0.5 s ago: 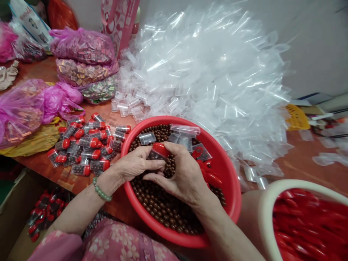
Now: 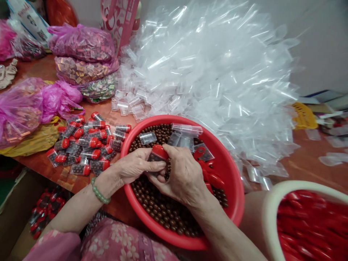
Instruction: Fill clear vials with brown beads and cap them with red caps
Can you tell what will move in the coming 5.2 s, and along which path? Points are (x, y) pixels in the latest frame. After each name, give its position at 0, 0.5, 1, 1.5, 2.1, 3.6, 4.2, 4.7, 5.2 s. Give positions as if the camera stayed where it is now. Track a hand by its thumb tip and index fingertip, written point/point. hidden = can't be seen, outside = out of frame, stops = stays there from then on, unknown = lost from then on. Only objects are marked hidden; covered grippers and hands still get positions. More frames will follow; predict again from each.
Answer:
clear vial filled with brown beads: (156, 159) (154, 165) (146, 167) hidden hidden hidden hidden hidden hidden
red vial cap: (160, 152) (160, 153) (149, 157) hidden hidden hidden hidden hidden hidden
clear uncapped vial: (148, 138) (148, 138) (148, 138) (148, 139) hidden (166, 162) (164, 160) (164, 154) (172, 159)
left hand: (173, 166)/(163, 168) (161, 143)/(163, 166) (151, 144)/(150, 159) (121, 135)/(115, 139) (144, 152)/(150, 142) (173, 172)/(176, 163) (169, 169)/(175, 159) (172, 163)/(169, 150) (187, 173)/(179, 162)
right hand: (149, 167)/(159, 146) (147, 167)/(157, 142) (149, 167)/(147, 146) (149, 143)/(141, 136) (161, 161)/(156, 159) (174, 171)/(167, 156) (171, 168)/(174, 162) (177, 171)/(174, 154) (181, 155)/(180, 156)

